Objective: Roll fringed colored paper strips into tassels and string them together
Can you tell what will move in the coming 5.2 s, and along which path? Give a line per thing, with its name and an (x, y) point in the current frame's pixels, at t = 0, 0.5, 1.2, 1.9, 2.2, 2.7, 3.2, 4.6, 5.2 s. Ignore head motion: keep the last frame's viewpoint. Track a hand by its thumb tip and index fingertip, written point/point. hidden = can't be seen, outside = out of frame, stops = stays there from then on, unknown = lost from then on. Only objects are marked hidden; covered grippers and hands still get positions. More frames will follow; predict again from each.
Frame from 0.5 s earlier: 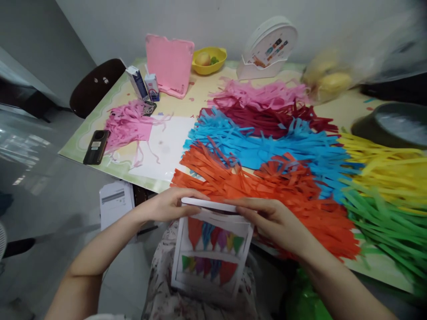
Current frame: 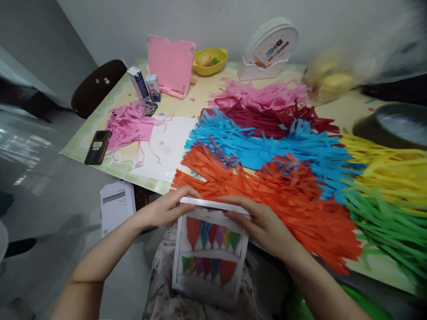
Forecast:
white packet with tassel garland picture: (209, 251) (205, 247) (206, 250) (206, 249) (207, 251) (209, 253) (210, 254) (200, 250) (208, 250)
left hand: (195, 206)/(200, 202) (186, 204)/(193, 197) (189, 203)/(198, 197) (189, 203)/(199, 198) (189, 204)/(200, 200) (187, 208)/(201, 203) (189, 206)/(202, 204) (214, 215)/(224, 205) (209, 215)/(216, 202)
right hand: (226, 212)/(218, 201) (225, 202)/(219, 202) (226, 205)/(218, 203) (226, 206)/(217, 203) (226, 207)/(216, 204) (230, 210)/(217, 207) (233, 211)/(219, 209) (223, 224)/(219, 182) (225, 217)/(217, 203)

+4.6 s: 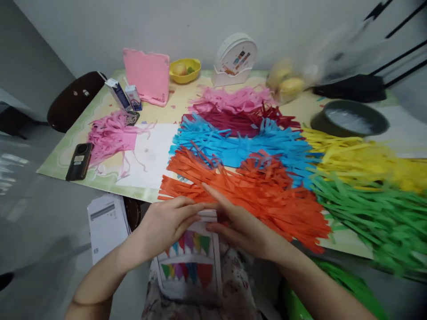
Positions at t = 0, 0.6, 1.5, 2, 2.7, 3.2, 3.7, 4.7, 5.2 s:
white packet with tassel garland picture: (188, 255) (187, 254) (153, 243) (162, 238) (166, 237) (163, 238) (163, 236) (198, 242) (202, 247)
left hand: (199, 218)/(208, 206) (195, 218)/(200, 204) (132, 216)/(143, 211) (152, 208)/(156, 209) (152, 208)/(156, 209) (152, 208)/(156, 210) (152, 209)/(157, 209) (180, 219)/(187, 213) (197, 223)/(203, 215)
right hand: (208, 225)/(201, 185) (209, 218)/(200, 206) (169, 186)/(165, 186) (156, 177)/(150, 175) (152, 174)/(145, 172) (153, 188)/(145, 189) (148, 190)/(144, 189) (202, 221)/(209, 211) (206, 217)/(208, 211)

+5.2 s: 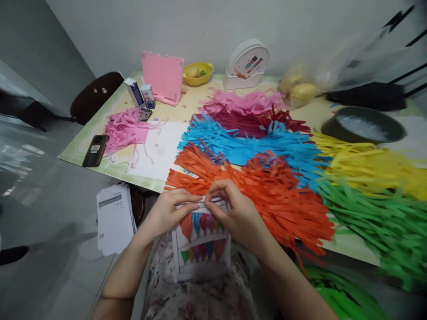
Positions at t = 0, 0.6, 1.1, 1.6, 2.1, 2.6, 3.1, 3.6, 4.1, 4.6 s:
white packet with tassel garland picture: (202, 238) (201, 237) (202, 237) (203, 238) (297, 299) outside hidden hidden hidden hidden
left hand: (199, 206)/(205, 201) (194, 202)/(195, 201) (192, 204)/(202, 199) (205, 208)/(205, 195) (352, 295)/(350, 276) unknown
right hand: (208, 201)/(210, 196) (208, 197)/(209, 195) (215, 200)/(212, 201) (215, 203)/(211, 204) outside/(372, 282) unknown

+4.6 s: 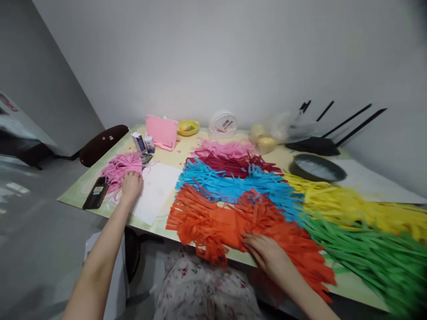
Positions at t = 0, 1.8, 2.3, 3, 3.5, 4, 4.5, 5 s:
orange fringed paper strip: (225, 227) (155, 165) (222, 200) (225, 197) (226, 201) (221, 202) (228, 205) (229, 204)
left hand: (140, 178)/(140, 176) (160, 173)/(155, 169) (206, 204)/(215, 200) (201, 194)/(210, 198) (219, 201)/(219, 193) (208, 201)/(208, 203) (224, 206)/(231, 190) (223, 205)/(222, 205)
right hand: (249, 245)/(241, 244) (250, 237)/(242, 227) (243, 200)/(232, 196) (245, 199)/(243, 205) (248, 202)/(243, 215) (235, 203)/(237, 211) (239, 207)/(239, 214) (244, 207)/(249, 215)

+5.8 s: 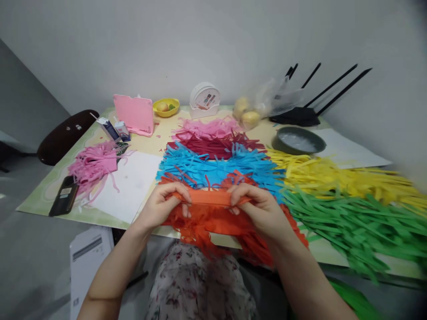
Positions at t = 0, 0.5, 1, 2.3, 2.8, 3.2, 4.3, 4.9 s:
orange fringed paper strip: (209, 197) (207, 199) (207, 199) (205, 199) (204, 207) (200, 194) (191, 147) (195, 158)
left hand: (188, 196)/(188, 204) (191, 197)/(187, 195) (190, 198)/(189, 198) (190, 203)/(198, 200) (194, 209)/(203, 207) (192, 201)/(201, 202) (194, 142)/(195, 146) (200, 153)/(200, 152)
right hand: (231, 199)/(233, 207) (223, 201)/(220, 194) (223, 202)/(220, 202) (218, 203)/(213, 204) (220, 212)/(206, 220) (211, 206)/(201, 202) (305, 108)/(301, 108) (296, 137)/(300, 134)

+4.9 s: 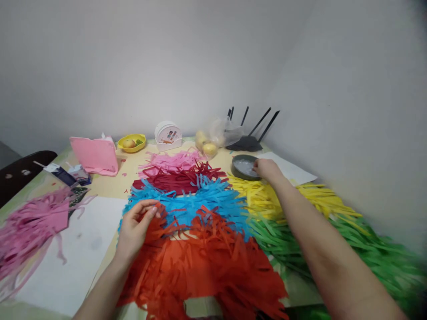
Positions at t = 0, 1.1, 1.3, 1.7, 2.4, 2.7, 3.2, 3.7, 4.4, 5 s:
orange fringed paper strip: (153, 213) (119, 291) (118, 292) (122, 291) (128, 283) (125, 287) (121, 285) (108, 286) (99, 221) (96, 196)
left hand: (157, 207)/(159, 204) (140, 263)/(144, 262) (140, 266)/(144, 266) (145, 266)/(149, 266) (148, 264)/(150, 264) (150, 267)/(146, 267) (145, 273)/(144, 264) (135, 271)/(139, 266) unknown
right hand: (249, 168)/(251, 165) (148, 267)/(149, 264) (149, 267)/(151, 266) (150, 266)/(154, 263) (149, 263)/(155, 266) (147, 265)/(153, 263) (145, 268)/(150, 263) (137, 258)/(146, 265) (205, 276)/(203, 270) (216, 292)/(207, 287)

